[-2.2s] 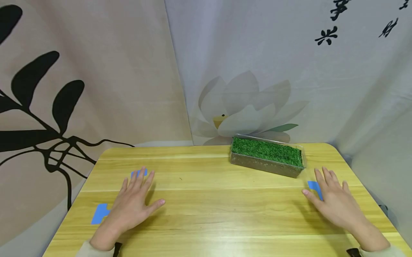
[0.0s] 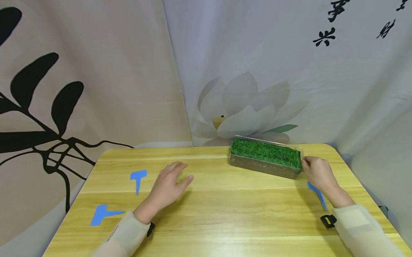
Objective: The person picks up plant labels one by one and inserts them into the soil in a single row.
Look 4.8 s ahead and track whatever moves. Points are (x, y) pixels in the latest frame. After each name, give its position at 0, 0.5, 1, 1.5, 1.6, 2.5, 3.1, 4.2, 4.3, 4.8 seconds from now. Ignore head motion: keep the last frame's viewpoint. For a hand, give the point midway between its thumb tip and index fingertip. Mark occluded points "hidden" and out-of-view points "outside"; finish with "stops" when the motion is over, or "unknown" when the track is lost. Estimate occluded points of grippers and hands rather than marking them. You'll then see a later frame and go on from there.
clear rectangular planter with green grass: (265, 156) (263, 158) (259, 162) (254, 164) (253, 165) (248, 169) (239, 174) (230, 183) (230, 184) (228, 187)
left hand: (188, 171) (194, 164) (200, 157) (208, 156) (210, 156) (209, 162) (200, 169) (188, 182) (188, 183) (185, 187)
right hand: (302, 165) (299, 168) (294, 169) (289, 170) (289, 171) (281, 170) (273, 176) (265, 183) stops

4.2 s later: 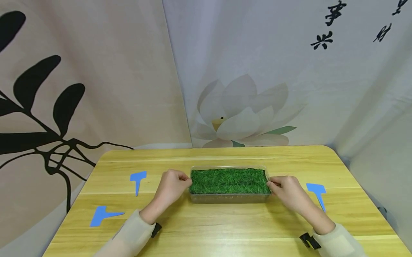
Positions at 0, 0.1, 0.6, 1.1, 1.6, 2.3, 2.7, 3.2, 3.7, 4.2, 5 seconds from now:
clear rectangular planter with green grass: (229, 184) (229, 184) (228, 188) (226, 193) (225, 198) (226, 202) stops
left hand: (188, 183) (187, 184) (185, 188) (182, 194) (180, 200) (180, 206) (180, 208) (180, 209) (176, 209) stops
right hand: (264, 184) (264, 184) (262, 186) (261, 192) (261, 197) (264, 200) (264, 203) (263, 203) (263, 205) (263, 204) (282, 181)

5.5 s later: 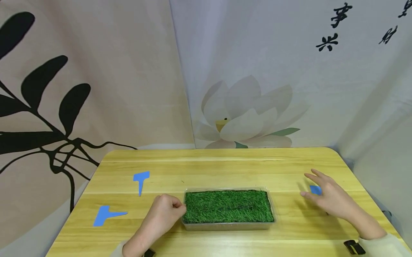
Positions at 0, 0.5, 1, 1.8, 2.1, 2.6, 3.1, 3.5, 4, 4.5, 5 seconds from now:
blue T-shaped plant label: (317, 191) (317, 191) (317, 191) (323, 197) (323, 197) (323, 191) (319, 182) (314, 177) (307, 170) (294, 179) (281, 184)
right hand: (299, 183) (309, 189) (313, 190) (316, 191) (317, 192) (316, 183) (318, 176) (315, 174) (312, 170) (299, 176) (284, 184)

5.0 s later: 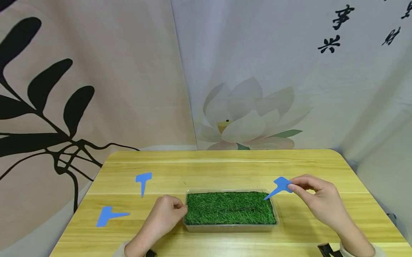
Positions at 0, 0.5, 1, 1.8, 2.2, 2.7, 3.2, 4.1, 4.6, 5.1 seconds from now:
blue T-shaped plant label: (281, 186) (271, 192) (267, 196) (262, 200) (261, 201) (258, 203) (256, 204) stops
right hand: (286, 186) (275, 192) (271, 195) (264, 199) (262, 200) (260, 203) (257, 204) stops

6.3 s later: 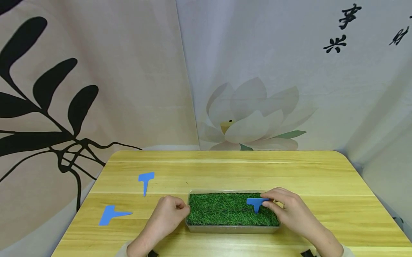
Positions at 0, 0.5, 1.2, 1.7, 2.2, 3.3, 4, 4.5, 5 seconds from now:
left hand: (184, 214) (183, 214) (184, 213) (184, 214) (184, 214) (184, 199) (161, 168) (152, 171) (147, 175)
right hand: (259, 201) (259, 200) (261, 199) (264, 198) (275, 206) stops

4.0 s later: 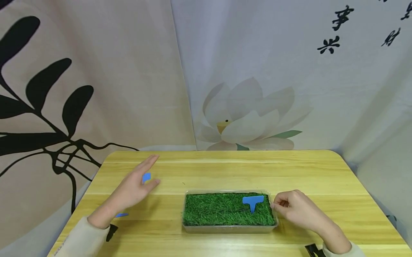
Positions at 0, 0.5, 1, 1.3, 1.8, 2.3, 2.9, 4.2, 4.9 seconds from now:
blue T-shaped plant label: (146, 178) (146, 178) (146, 178) (144, 178) (144, 178) (143, 180) (146, 173) (163, 168) (182, 177)
left hand: (157, 168) (148, 172) (144, 176) (143, 178) (141, 178) (143, 176) (144, 168) (156, 166) (174, 176)

